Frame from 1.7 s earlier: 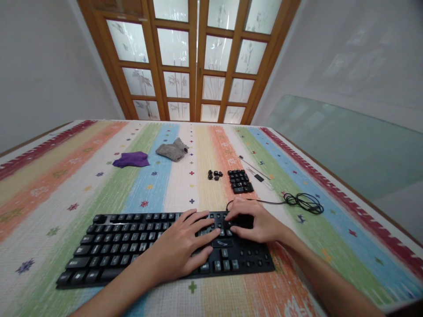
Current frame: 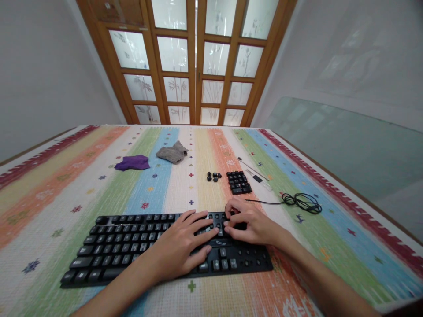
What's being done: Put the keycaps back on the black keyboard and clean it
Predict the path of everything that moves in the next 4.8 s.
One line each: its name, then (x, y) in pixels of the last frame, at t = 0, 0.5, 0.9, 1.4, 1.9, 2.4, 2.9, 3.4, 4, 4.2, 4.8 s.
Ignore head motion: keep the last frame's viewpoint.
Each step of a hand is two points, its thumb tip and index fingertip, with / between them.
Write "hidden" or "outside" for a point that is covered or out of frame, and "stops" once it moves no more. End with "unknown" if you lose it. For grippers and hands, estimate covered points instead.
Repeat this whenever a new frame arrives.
small black keycap: (210, 179) (210, 179) (210, 179) (210, 178) (209, 179) (200, 190) (207, 199) (214, 225) stops
left hand: (208, 248)/(222, 232) (206, 194)/(209, 183) (207, 184)/(211, 181) (208, 182)/(213, 181) (208, 183)/(212, 182) (196, 193)/(201, 193) (205, 202)/(208, 200) (212, 227)/(216, 227) (212, 228)/(216, 230) (211, 226)/(215, 232) (211, 227)/(216, 234)
right hand: (227, 227)/(233, 235) (237, 209)/(240, 224) (240, 203)/(243, 219) (241, 201)/(243, 216) (239, 202)/(244, 218) (236, 204)/(241, 220) stops

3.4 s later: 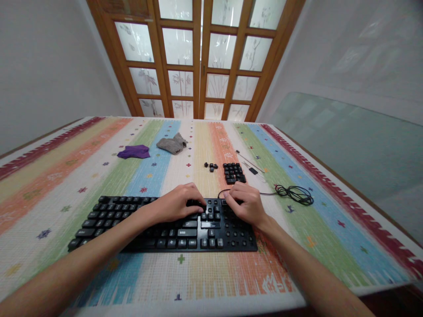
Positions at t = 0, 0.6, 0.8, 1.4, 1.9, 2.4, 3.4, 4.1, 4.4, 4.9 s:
small black keycap: (211, 169) (211, 169) (211, 169) (211, 169) (211, 169) (211, 169) (212, 191) (212, 207) stops
left hand: (203, 210)/(207, 211) (202, 211)/(206, 213) (202, 209)/(205, 215) (202, 210)/(206, 216) (202, 210)/(206, 199) (212, 185)/(213, 176) (211, 193)/(212, 191) (212, 210)/(213, 212) (212, 209)/(213, 211) (208, 208)/(210, 203)

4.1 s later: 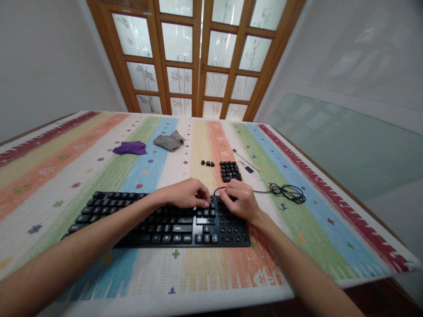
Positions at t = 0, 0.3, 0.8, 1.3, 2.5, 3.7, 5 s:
small black keycap: (203, 163) (203, 163) (203, 163) (202, 162) (194, 189) (199, 197) (200, 199)
left hand: (207, 207)/(209, 209) (207, 206)/(208, 208) (204, 205)/(206, 200) (201, 170)/(202, 164) (198, 194)/(196, 192) (202, 200)/(199, 200) (201, 199)/(203, 198)

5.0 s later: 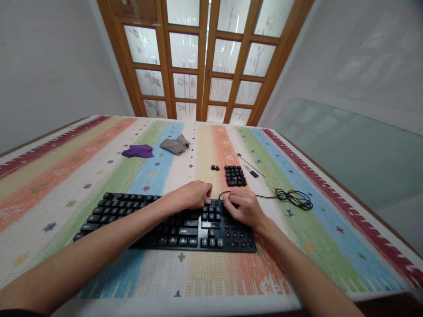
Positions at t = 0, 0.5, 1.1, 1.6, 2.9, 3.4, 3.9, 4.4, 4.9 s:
small black keycap: (213, 167) (213, 167) (212, 168) (211, 199) (212, 202) stops
small black keycap: (217, 168) (217, 168) (217, 168) (217, 168) (217, 168) (217, 168) (215, 172) (216, 198) (219, 199)
left hand: (206, 202)/(209, 201) (212, 175)/(210, 170) (213, 173)/(212, 173) (213, 205)/(212, 203) (213, 203)/(216, 196) (217, 174)/(218, 162) (215, 176)/(219, 175) (217, 203)/(221, 201) (217, 204)/(223, 202)
right hand: (225, 195)/(231, 211) (226, 195)/(231, 210) (227, 195)/(232, 211) (225, 196)/(230, 211) (223, 199)/(228, 212) (224, 196)/(229, 211) (225, 196)/(229, 210) (225, 196)/(230, 210) (223, 199)/(223, 206)

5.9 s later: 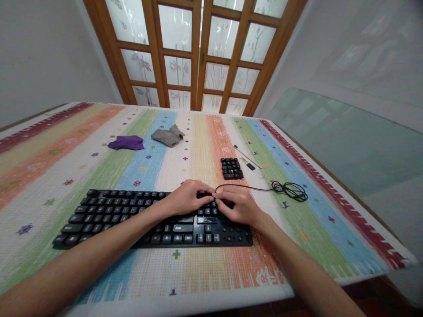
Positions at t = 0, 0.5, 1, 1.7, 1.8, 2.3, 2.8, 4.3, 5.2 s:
small black keycap: (214, 196) (214, 197) (212, 196) (190, 194) stops
wide black keycap: (229, 176) (229, 176) (229, 176) (229, 176) (229, 176) (229, 176) (229, 176) (228, 177) (205, 230)
left hand: (213, 198)/(219, 199) (214, 198)/(218, 200) (210, 195)/(217, 196) (214, 232)/(211, 192) (212, 236)/(212, 194) (208, 252)/(212, 195) (203, 250)/(211, 197) (191, 235)/(196, 195) (190, 248)/(205, 223)
right hand: (218, 200)/(212, 200) (217, 200)/(213, 202) (216, 199)/(215, 205) (225, 189)/(224, 198) (228, 185)/(230, 198) (238, 177)/(236, 192) (248, 171)/(245, 187) (231, 180)/(225, 181) (205, 236)/(203, 231)

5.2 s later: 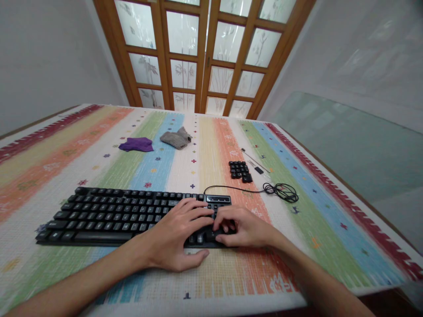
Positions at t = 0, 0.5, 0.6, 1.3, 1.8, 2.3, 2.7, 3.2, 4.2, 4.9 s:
wide black keycap: (217, 233) (214, 239) stops
left hand: (203, 250)/(218, 226) (211, 244)/(214, 240) (211, 245)/(215, 241) (213, 246)/(215, 239) (210, 244)/(211, 243) (210, 247)/(214, 241) (210, 245)/(211, 243) (211, 247)/(213, 242) stops
right hand: (218, 239)/(216, 234) (219, 243)/(213, 242) (219, 243)/(213, 243) (220, 242)/(216, 245) stops

